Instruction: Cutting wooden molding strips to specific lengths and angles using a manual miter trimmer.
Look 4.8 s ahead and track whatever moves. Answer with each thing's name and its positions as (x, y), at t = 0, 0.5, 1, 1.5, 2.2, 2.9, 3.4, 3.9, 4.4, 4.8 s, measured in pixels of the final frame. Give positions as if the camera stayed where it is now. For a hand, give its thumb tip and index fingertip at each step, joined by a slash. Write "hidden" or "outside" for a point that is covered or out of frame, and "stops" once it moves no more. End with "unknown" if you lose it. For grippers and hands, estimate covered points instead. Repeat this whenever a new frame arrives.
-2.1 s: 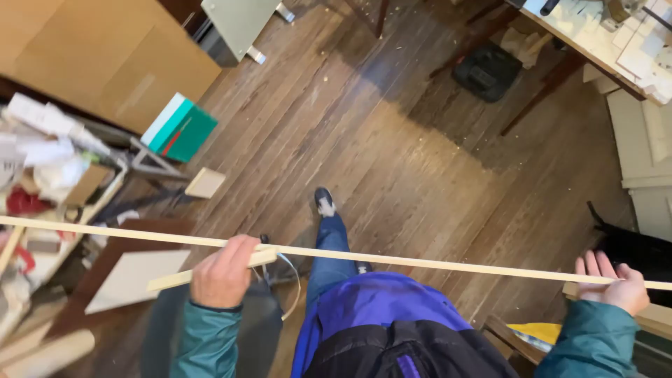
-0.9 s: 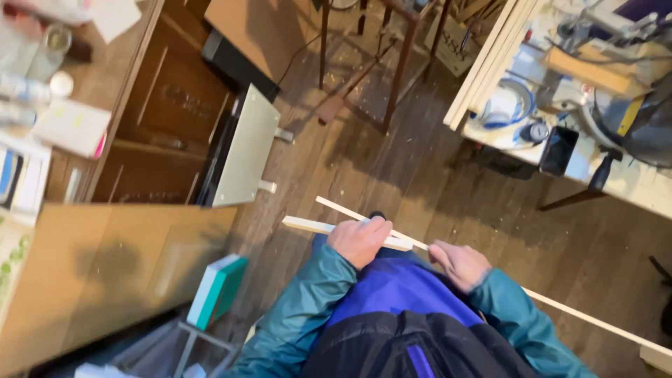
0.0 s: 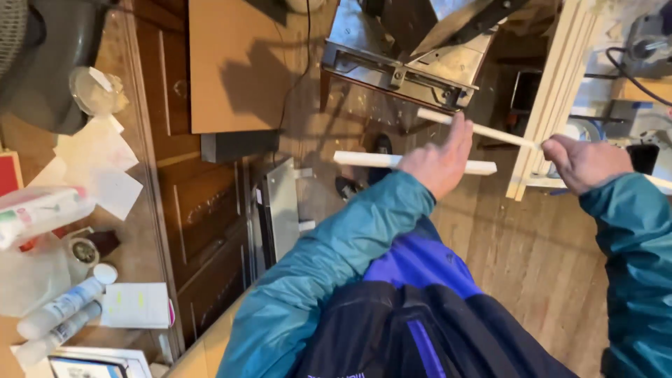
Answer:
long thin wooden molding strip: (520, 142) (525, 104) (518, 107) (517, 108) (499, 104) (642, 114) (650, 114) (633, 114) (637, 116) (639, 116)
short mitered wooden molding piece: (412, 163) (421, 119) (418, 124) (424, 113) (415, 120) (416, 122) (416, 112) stops
left hand: (453, 161)/(465, 128) (458, 103)/(467, 73) (465, 112)/(463, 96) (465, 97)/(465, 89) (463, 103)/(464, 89) (458, 102)/(460, 89) (462, 88)/(462, 81) (456, 96)/(457, 90) (456, 94)/(447, 95) (459, 95)/(455, 93)
right hand: (547, 147)/(551, 154) (534, 110)/(536, 118) (534, 110)/(535, 114) (528, 116)/(528, 121) (510, 105)/(511, 116) (486, 92)/(471, 94) (477, 98)/(468, 97) (484, 105)/(474, 107) (477, 101)/(471, 105) (476, 100)/(470, 108)

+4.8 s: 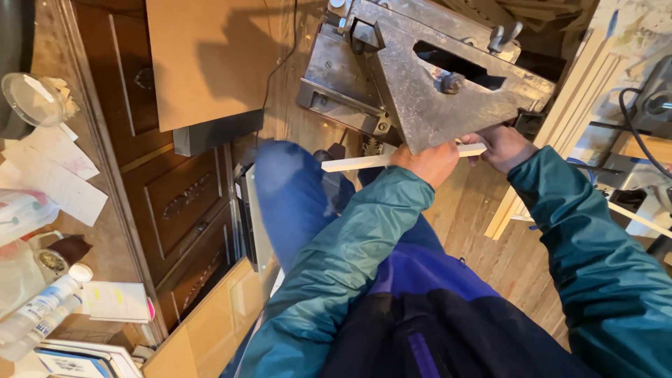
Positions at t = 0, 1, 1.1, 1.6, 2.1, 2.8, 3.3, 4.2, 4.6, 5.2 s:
long thin wooden molding strip: (625, 212) (632, 224) (630, 223) (634, 221) (629, 220) (629, 222) (531, 207) (383, 211) (408, 141) (421, 129)
short mitered wooden molding piece: (401, 159) (399, 158) (398, 160) (400, 157) (400, 162) (399, 160) (408, 188) (220, 151) (162, 77) (186, 49)
left hand: (446, 148)/(442, 143) (448, 142)/(434, 141) (447, 143)/(434, 142) (447, 140)/(437, 140) (446, 142)/(436, 137) (445, 139)/(436, 136) (450, 179)/(454, 165) (268, 159)/(278, 148) (216, 71)/(214, 64) (244, 48)/(231, 38)
right hand: (465, 139)/(459, 144) (464, 139)/(464, 154) (463, 139)/(466, 155) (462, 133)/(469, 153) (463, 142)/(471, 159) (462, 139)/(467, 153) (481, 179)/(482, 190) (430, 228)/(438, 254) (503, 183)/(516, 183) (498, 160)/(507, 162)

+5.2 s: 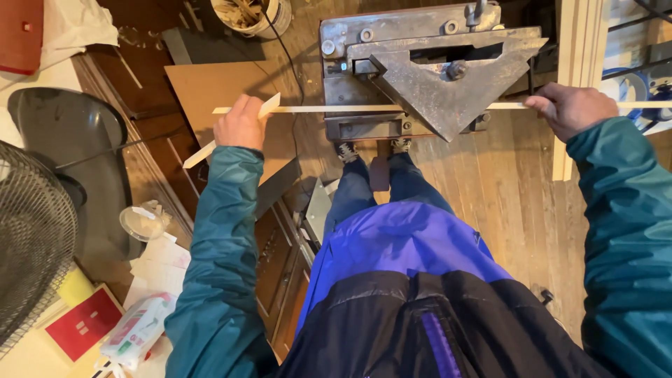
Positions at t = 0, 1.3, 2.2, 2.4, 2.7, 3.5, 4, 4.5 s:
long thin wooden molding strip: (441, 107) (435, 106) (425, 107) (417, 107) (398, 107) (346, 112) (364, 115) (370, 114)
short mitered wooden molding piece: (232, 132) (277, 128) (331, 118) (337, 116) (286, 112) (300, 112) stops
left hand: (271, 111)/(259, 109) (326, 121)/(327, 105) (364, 120)/(362, 108) (362, 118)/(362, 107) (338, 116)/(333, 101) (241, 115)/(240, 106) (249, 119)/(244, 110) (251, 116)/(246, 109)
right hand: (528, 102)/(539, 99) (452, 119)/(448, 98) (460, 124)/(452, 100) (395, 163)/(390, 140) (356, 141)/(352, 105) (344, 133)/(342, 115) (333, 135)/(322, 117) (339, 131)/(326, 117)

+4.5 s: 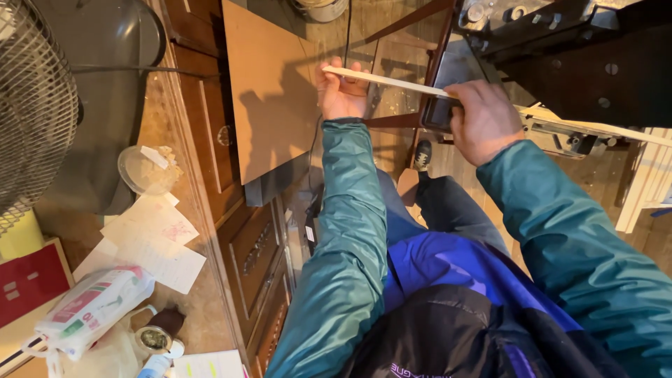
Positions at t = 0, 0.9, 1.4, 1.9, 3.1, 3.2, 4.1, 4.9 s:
long thin wooden molding strip: (494, 103) (494, 104) (536, 109) (531, 105) outside stops
short mitered wooden molding piece: (399, 84) (401, 85) (388, 78) (406, 82) (430, 88) (433, 88) (441, 86) (445, 87)
left hand: (329, 77)/(326, 67) (320, 79)/(315, 66) (458, 75)/(453, 75) (453, 91)/(448, 84) (481, 100)/(476, 93) (484, 101)/(482, 93) (498, 99)/(489, 89) (503, 101)/(493, 91)
right hand: (459, 112)/(451, 91) (459, 111)/(457, 84) (461, 117)/(478, 55) (505, 165)/(522, 131) (606, 106)/(615, 95) (606, 103)/(614, 96) (597, 103)/(612, 98) (607, 106)/(616, 94)

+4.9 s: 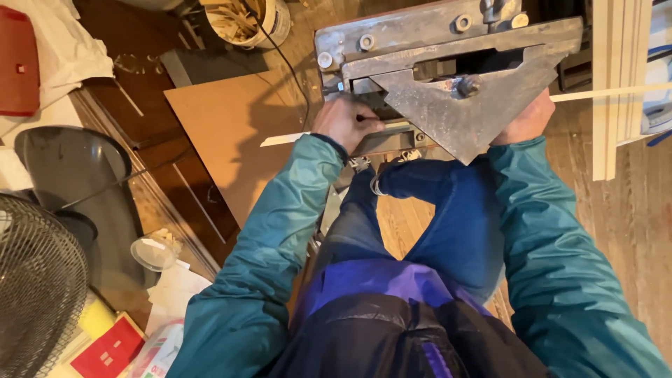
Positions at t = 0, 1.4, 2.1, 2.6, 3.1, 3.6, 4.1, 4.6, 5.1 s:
long thin wooden molding strip: (572, 97) (578, 93) (575, 95) (571, 97) (570, 95) (568, 97) (571, 96) (631, 88) (632, 96)
short mitered wooden molding piece: (328, 133) (328, 133) (327, 132) (328, 133) (325, 133) (327, 134) (329, 133) (277, 141) (327, 135)
left hand: (382, 127)/(375, 118) (383, 125)/(378, 118) (381, 125)/(373, 119) (384, 125)/(379, 117) (379, 127)/(372, 118) (383, 127)/(376, 118) (383, 127)/(379, 119) (381, 124)/(380, 100) (384, 125)/(378, 117)
right hand: (492, 92)/(496, 78) (488, 85)/(492, 83) (487, 99)/(492, 99) (486, 89)/(488, 82) (488, 88)/(483, 78) (487, 88)/(485, 85) (488, 88)/(487, 89) (496, 86)/(502, 102) (483, 92)/(492, 92)

